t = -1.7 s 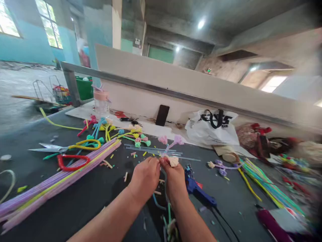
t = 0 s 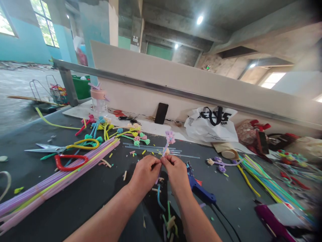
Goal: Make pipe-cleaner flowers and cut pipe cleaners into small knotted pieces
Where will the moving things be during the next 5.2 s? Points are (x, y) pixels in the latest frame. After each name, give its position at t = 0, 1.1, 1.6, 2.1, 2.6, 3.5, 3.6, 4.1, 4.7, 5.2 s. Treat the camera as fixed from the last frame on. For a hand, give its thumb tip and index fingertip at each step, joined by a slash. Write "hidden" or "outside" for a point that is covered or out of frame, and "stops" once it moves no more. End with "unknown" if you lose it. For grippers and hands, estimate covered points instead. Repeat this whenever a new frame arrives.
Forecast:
pastel pipe-cleaner flower bunch: (165, 152) (170, 157) (169, 159) (169, 161) (163, 160) (167, 161) (166, 160) (166, 154) (169, 154) (165, 154)
left hand: (160, 164)/(162, 168) (157, 174)/(167, 173) (167, 168)/(163, 175) (162, 167)/(162, 175) (164, 167)/(161, 171) (165, 168)/(164, 172) (166, 166)/(164, 172) (160, 165)/(160, 172) (160, 166)/(159, 171) (159, 164)/(161, 169)
right hand: (162, 159)/(161, 161) (170, 156)/(170, 160) (169, 157)/(168, 157) (168, 160)/(167, 160) (163, 159)/(163, 163) (165, 162)/(165, 162) (166, 161)/(165, 161) (163, 158)/(165, 162) (166, 155)/(169, 162) (162, 157)/(166, 164)

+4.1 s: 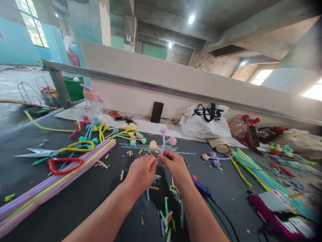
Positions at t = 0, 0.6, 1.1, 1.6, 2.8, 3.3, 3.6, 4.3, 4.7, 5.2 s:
pastel pipe-cleaner flower bunch: (162, 151) (164, 151) (161, 151) (162, 158) (159, 155) (159, 157) stops
left hand: (156, 162)/(156, 169) (156, 163)/(156, 169) (155, 162)/(157, 166) (158, 160)/(156, 168) (157, 159)/(156, 162) (156, 161)/(157, 162) (155, 159)/(154, 165) (159, 162)/(157, 169) stops

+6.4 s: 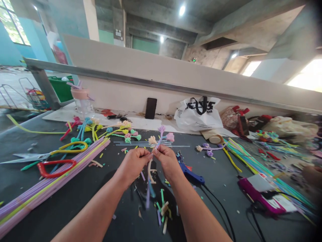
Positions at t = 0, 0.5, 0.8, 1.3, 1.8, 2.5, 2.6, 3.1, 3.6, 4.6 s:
pastel pipe-cleaner flower bunch: (155, 149) (157, 153) (154, 149) (160, 146) (162, 145) (158, 146) (158, 146) (159, 146) (157, 151) (159, 148)
left hand: (154, 155)/(151, 162) (158, 160)/(155, 167) (154, 155)/(151, 160) (153, 156)/(155, 151) (154, 160)/(152, 146) (151, 155)/(153, 150) (151, 155)/(152, 151) (151, 153)/(151, 156) (155, 161)/(152, 163) (145, 148)/(143, 143)
right hand: (152, 150)/(155, 155) (157, 152)/(157, 155) (153, 153)/(153, 153) (157, 148)/(158, 151) (161, 144)/(164, 151) (155, 147)/(156, 153) (154, 147)/(156, 154) (153, 149)/(155, 153) (155, 153)/(156, 156) (157, 149)/(160, 153)

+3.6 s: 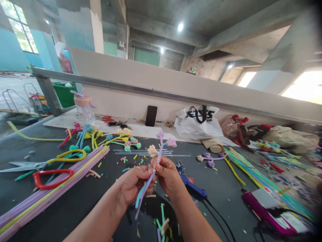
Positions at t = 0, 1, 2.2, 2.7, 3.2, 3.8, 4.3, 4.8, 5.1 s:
pastel pipe-cleaner flower bunch: (157, 162) (160, 158) (163, 163) (158, 155) (155, 159) (167, 167) (157, 154) (158, 155) (159, 165)
left hand: (155, 173)/(152, 174) (145, 159)/(143, 153) (162, 173)/(161, 176) (150, 168)/(152, 172) (157, 167)/(152, 176) (165, 180)/(163, 183) (149, 164)/(148, 172) (155, 166)/(151, 175) (160, 174)/(157, 177)
right hand: (156, 164)/(156, 167) (157, 159)/(160, 164) (162, 164)/(161, 167) (152, 161)/(155, 167) (155, 162)/(157, 169) (168, 167)/(166, 175) (151, 160)/(152, 164) (155, 159)/(155, 165) (158, 162)/(159, 167)

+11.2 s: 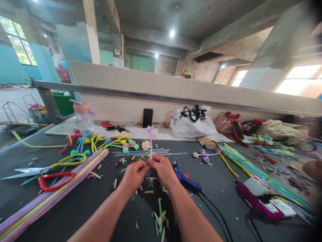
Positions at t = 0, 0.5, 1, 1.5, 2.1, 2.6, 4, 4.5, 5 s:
pastel pipe-cleaner flower bunch: (150, 154) (154, 157) (153, 154) (155, 155) (157, 158) (159, 156) (138, 148) (144, 148) (153, 148)
left hand: (149, 166)/(145, 175) (153, 168)/(151, 174) (148, 168)/(148, 173) (151, 172)/(151, 177) (152, 173)/(151, 179) (153, 174)/(154, 182) (142, 155)/(142, 159) (144, 157)/(147, 158) (148, 162)/(149, 165)
right hand: (147, 160)/(150, 165) (154, 159)/(152, 164) (152, 154)/(151, 159) (156, 152)/(154, 157) (158, 152)/(157, 154) (158, 152)/(160, 156) (144, 160)/(146, 166) (144, 159)/(147, 168) (149, 159)/(151, 162)

